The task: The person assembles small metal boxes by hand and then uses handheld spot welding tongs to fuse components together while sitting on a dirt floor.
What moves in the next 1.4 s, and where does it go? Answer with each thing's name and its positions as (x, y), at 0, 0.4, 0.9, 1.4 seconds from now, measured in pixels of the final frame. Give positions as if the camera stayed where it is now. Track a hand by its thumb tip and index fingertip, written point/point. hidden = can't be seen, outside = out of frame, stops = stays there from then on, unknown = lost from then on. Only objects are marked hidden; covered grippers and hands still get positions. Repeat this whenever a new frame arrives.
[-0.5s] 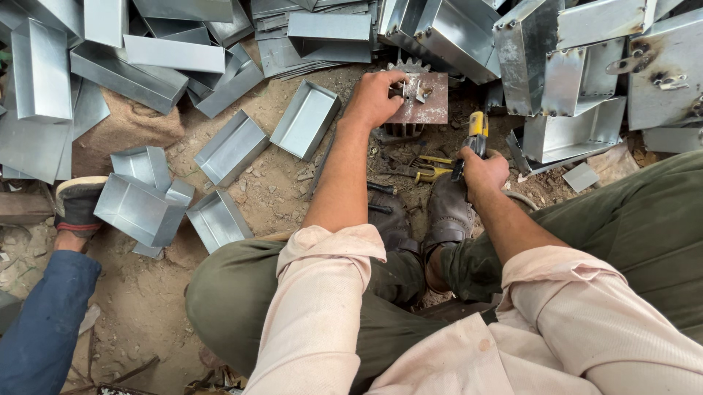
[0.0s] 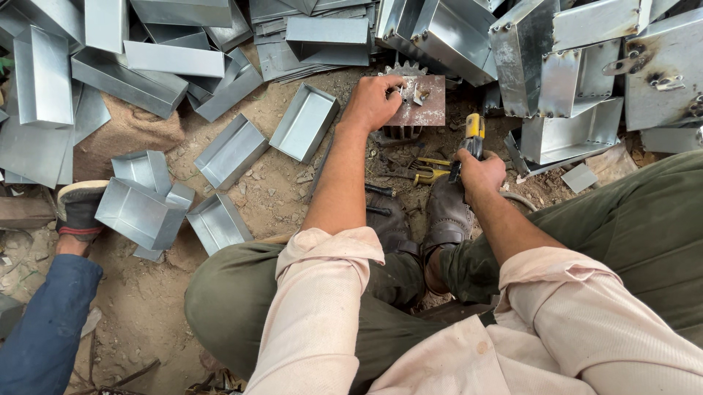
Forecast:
left hand: (394, 97)/(404, 84) (406, 92)/(401, 85) (409, 97)/(404, 89) (397, 91)/(398, 90)

